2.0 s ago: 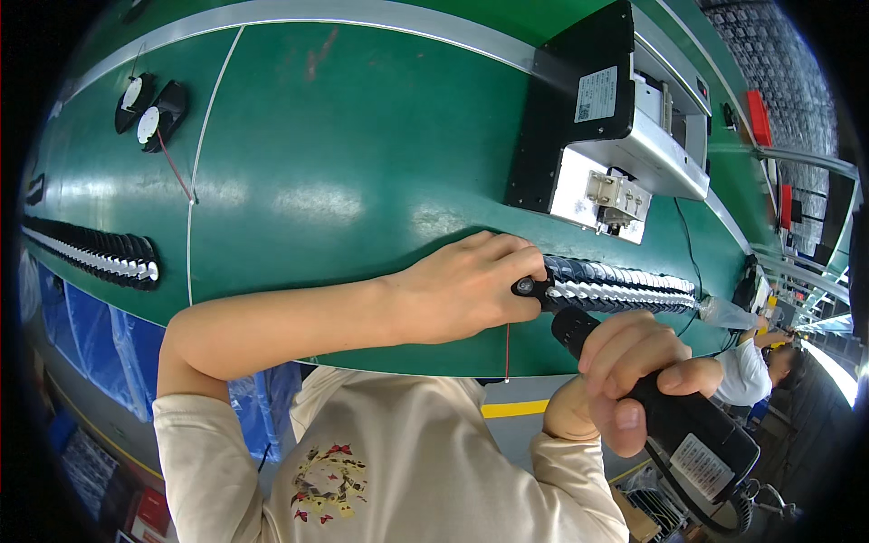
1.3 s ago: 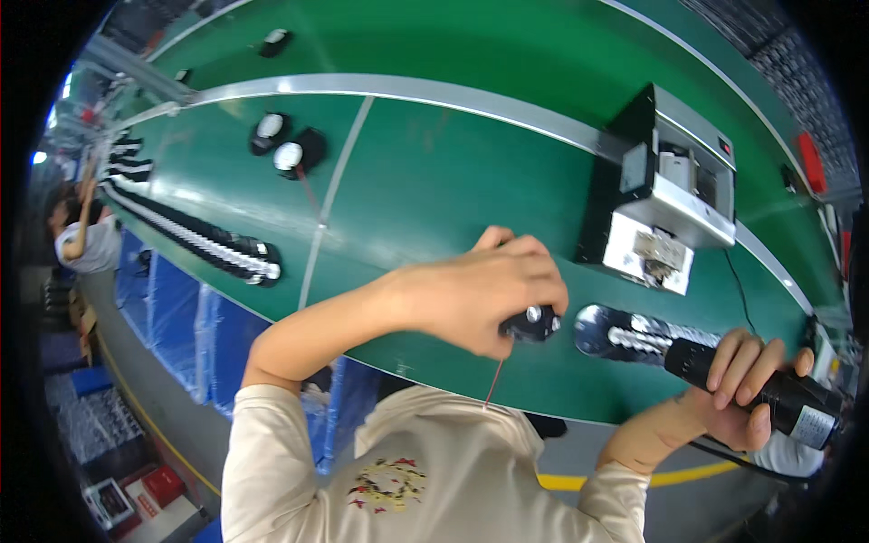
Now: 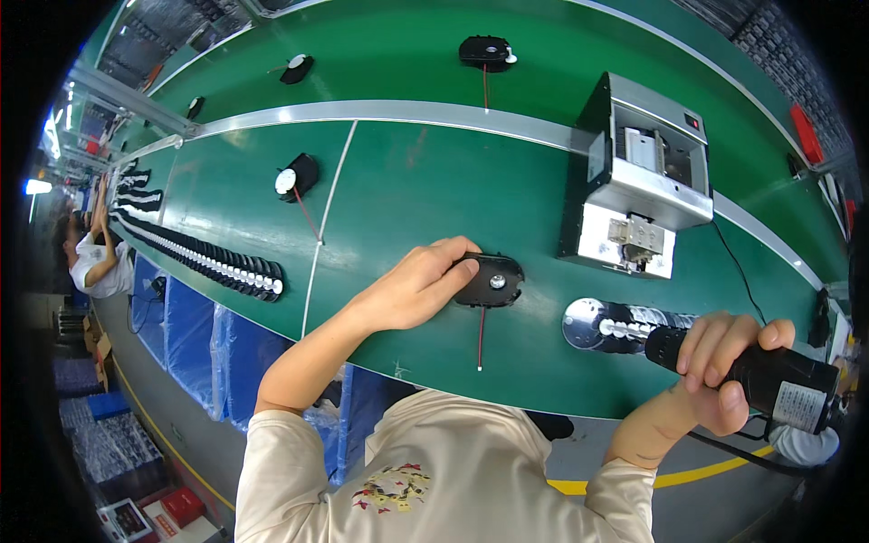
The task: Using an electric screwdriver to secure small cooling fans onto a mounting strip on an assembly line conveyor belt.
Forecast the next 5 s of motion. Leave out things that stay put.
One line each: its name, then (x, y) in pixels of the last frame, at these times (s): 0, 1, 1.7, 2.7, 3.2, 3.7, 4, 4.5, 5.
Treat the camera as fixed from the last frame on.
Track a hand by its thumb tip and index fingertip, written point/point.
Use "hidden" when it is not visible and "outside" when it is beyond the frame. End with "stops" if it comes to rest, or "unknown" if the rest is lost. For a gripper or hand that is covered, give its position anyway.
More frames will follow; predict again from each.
black electric screwdriver: (744, 373) (760, 370) (746, 264) (702, 331) (680, 351) (748, 249) (718, 332) (756, 302) (745, 268)
black fan with red wire: (489, 280) (582, 324) (576, 323) stops
left hand: (470, 269)/(469, 259) (567, 354)/(591, 341) (561, 348)/(577, 341) (555, 357)/(577, 341) (557, 352)/(576, 342) (556, 348)/(577, 338) (556, 347)/(572, 338) stops
right hand: (725, 392)/(774, 326) (738, 397)/(792, 323) (728, 256)/(755, 196) (674, 333)/(715, 280) (619, 347)/(665, 307) (737, 236)/(762, 174) (707, 340)/(755, 280) (771, 302)/(804, 225) (736, 258)/(762, 197)

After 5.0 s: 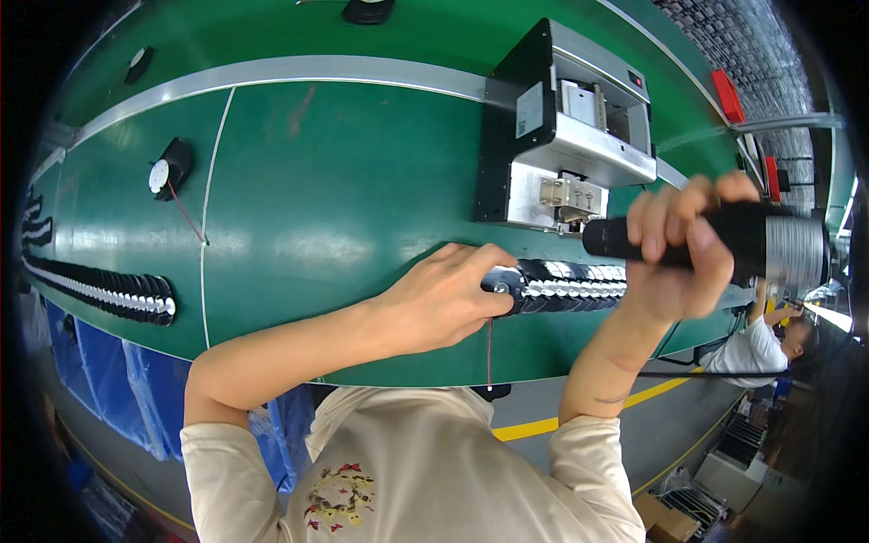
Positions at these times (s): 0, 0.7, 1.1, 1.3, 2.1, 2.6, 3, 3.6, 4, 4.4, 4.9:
black electric screwdriver: (709, 240) (633, 376) (668, 347) (712, 344) (703, 336) (706, 349) (709, 349) (717, 342) (723, 245) (709, 271) (660, 305)
black fan with red wire: (500, 284) (502, 286) (497, 293) (440, 264) (506, 15) stops
black fan with red wire: (368, 10) (368, 10) (368, 10) (368, 10) (489, 2) (451, 262) (489, 285) (541, 292) (523, 291) (508, 290) (503, 289)
left hand: (483, 316)/(499, 307) (485, 319)/(505, 307) (478, 323)/(503, 304) (405, 282)/(442, 245) (488, 21)/(475, 4) (392, 233)/(400, 220) (436, 316)/(448, 307) (503, 325)/(522, 313) (495, 317)/(505, 313) (488, 320)/(507, 313) (488, 320)/(502, 317)
right hand: (702, 231)/(729, 171) (576, 372)/(631, 335) (648, 368)/(701, 299) (714, 372)/(770, 297) (676, 350)/(733, 290) (661, 369)/(733, 313) (667, 368)/(736, 313) (688, 365)/(752, 296) (709, 227)/(747, 161) (694, 265)/(733, 208) (613, 302)/(658, 261)

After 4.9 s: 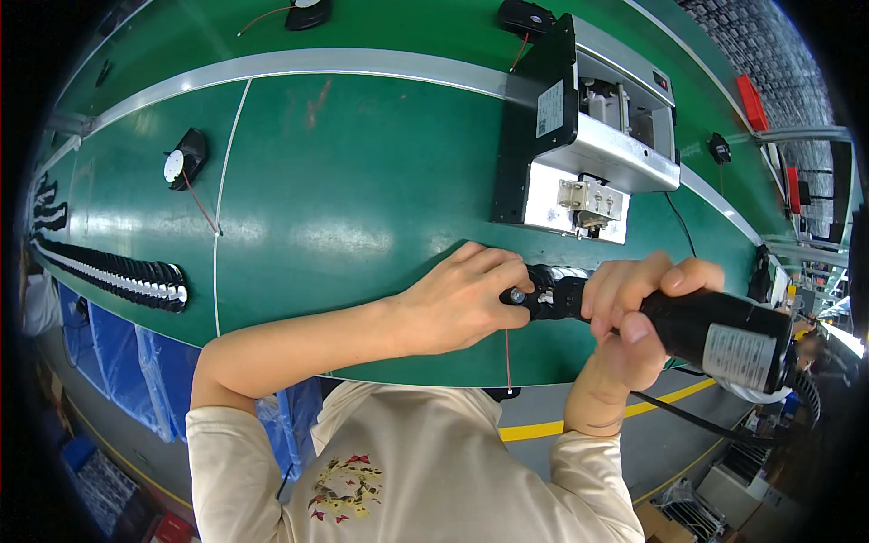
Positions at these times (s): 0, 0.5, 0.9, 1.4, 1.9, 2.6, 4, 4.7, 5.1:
black electric screwdriver: (675, 322) (695, 321) (728, 233) (666, 352) (639, 397) (724, 352) (708, 354) (713, 352) (718, 351)
black fan with red wire: (515, 293) (516, 292) (514, 292) (515, 292) (517, 295) (319, 55) outside stops
black fan with red wire: (308, 12) (308, 12) (308, 12) (308, 12) (308, 12) (308, 12) (465, 25) (463, 276) (547, 305)
left hand: (500, 322)/(514, 319) (501, 322)/(518, 317) (499, 321)/(517, 316) (502, 323)/(518, 317) (494, 331)/(517, 322) (343, 71)/(349, 42) (482, 28)/(475, 15) (426, 293)/(440, 283) (506, 329)/(534, 320)
right hand: (626, 316)/(676, 274) (671, 335)/(724, 268) (714, 220)/(751, 158) (637, 356)/(693, 306) (568, 384)/(626, 357) (706, 359)/(770, 285) (673, 360)/(731, 304) (668, 365)/(718, 303) (679, 359)/(727, 292)

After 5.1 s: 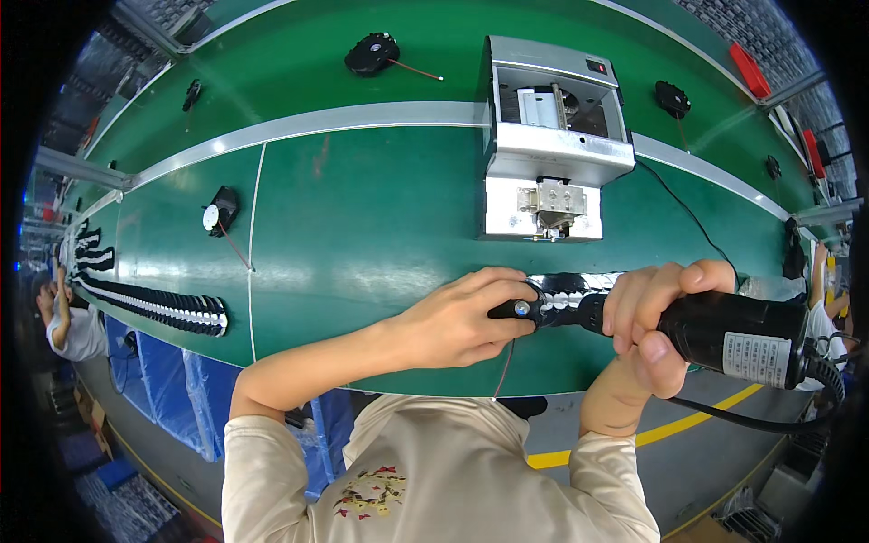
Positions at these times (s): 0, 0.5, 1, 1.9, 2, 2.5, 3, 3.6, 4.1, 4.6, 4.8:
black electric screwdriver: (695, 326) (699, 199) (654, 283) (621, 295) (659, 280) (671, 182) (625, 296) (606, 296) (666, 194) (611, 326) (589, 366)
left hand: (504, 339)/(528, 327) (515, 334)/(527, 328) (501, 335)/(514, 327) stops
right hand: (648, 341)/(696, 258) (658, 181)/(689, 96) (624, 291)/(671, 209) (570, 309)/(623, 242) (647, 305)/(704, 214) (631, 171)/(664, 96) (586, 302)/(636, 222) (539, 305)/(595, 244) (635, 182)/(672, 102) (568, 328)/(624, 271) (525, 361)/(584, 331)

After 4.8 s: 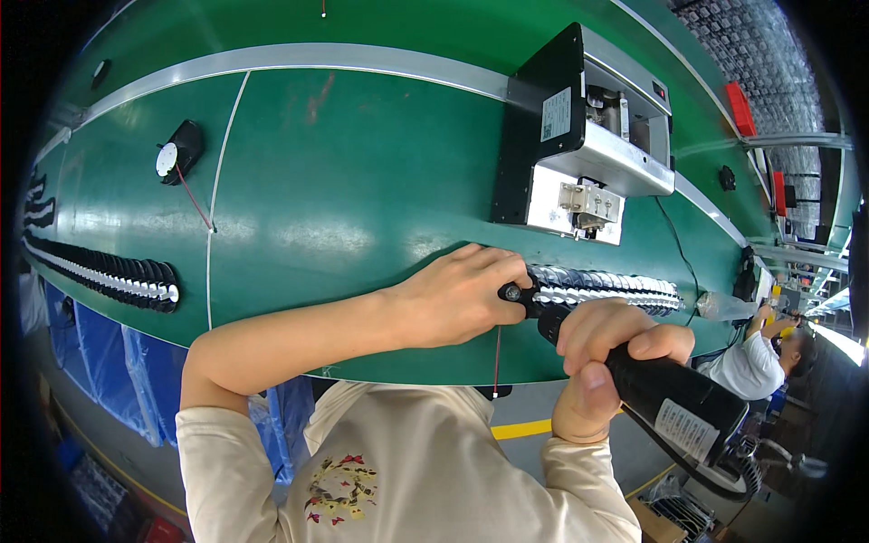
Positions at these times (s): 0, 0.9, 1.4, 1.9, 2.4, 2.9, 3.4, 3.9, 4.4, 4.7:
black electric screwdriver: (645, 376) (746, 339) (738, 333) (734, 335) (720, 324) (723, 339) (723, 335) (729, 322) (738, 244) (723, 287)
black fan with red wire: (512, 291) (714, 139) (725, 68) outside outside stops
black fan with red wire: outside outside outside outside outside outside (512, 291) (523, 289) (510, 293) (512, 292)
left hand: (498, 320)/(513, 318) (704, 194)/(739, 97) (710, 135)/(694, 10) outside outside (460, 19)/outside (497, 322)/(523, 315) (504, 317)/(535, 311) (497, 322)/(517, 313) (493, 319)/(515, 313)
right hand: (579, 368)/(642, 344) (739, 338)/(768, 296) (719, 327)/(745, 294) (713, 332)/(736, 299) (693, 322)/(719, 291) (687, 339)/(726, 307) (687, 336)/(722, 295) (696, 325)/(732, 277) (705, 220)/(745, 167) (698, 277)/(742, 223)

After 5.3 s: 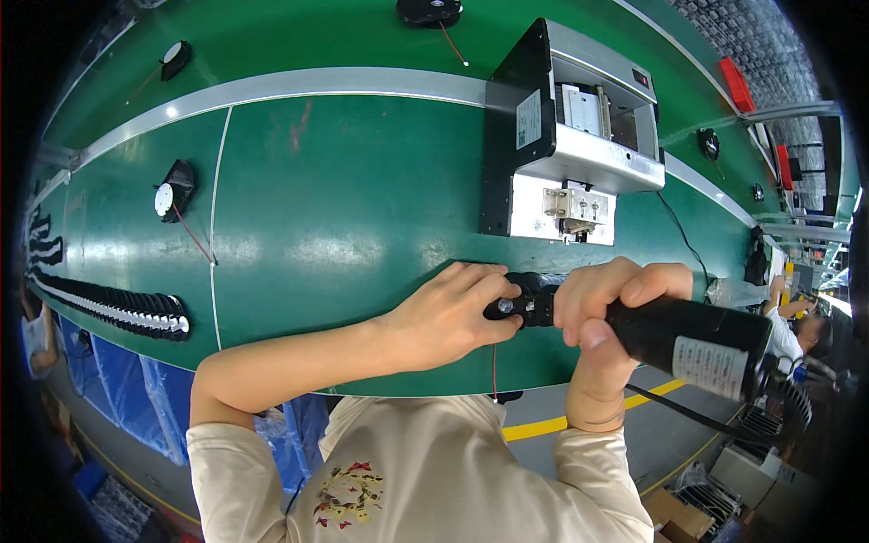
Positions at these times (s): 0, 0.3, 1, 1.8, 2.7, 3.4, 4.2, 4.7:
black electric screwdriver: (652, 333) (657, 332) (699, 309) (636, 392) (672, 313) (784, 266) (752, 341) (741, 350)
black fan with red wire: (504, 303) (503, 304) (502, 305) (498, 309) (457, 2) stops
black fan with red wire: (175, 58) (175, 58) (175, 58) (175, 58) (175, 58) (299, 17) (370, 235) (405, 288)
left hand: (490, 333)/(513, 323) (491, 334)/(514, 323) (495, 331)/(516, 323) (487, 342)/(511, 325) (339, 32)/outside (308, 42)/outside (389, 146)/(395, 154) (391, 289)/(389, 257)
right hand: (579, 321)/(636, 287) (592, 335)/(659, 284) (672, 304)/(730, 246) (561, 375)/(621, 352) (664, 317)/(699, 271) (836, 329)/(849, 285) (787, 379)/(822, 326) (766, 378)/(803, 319)

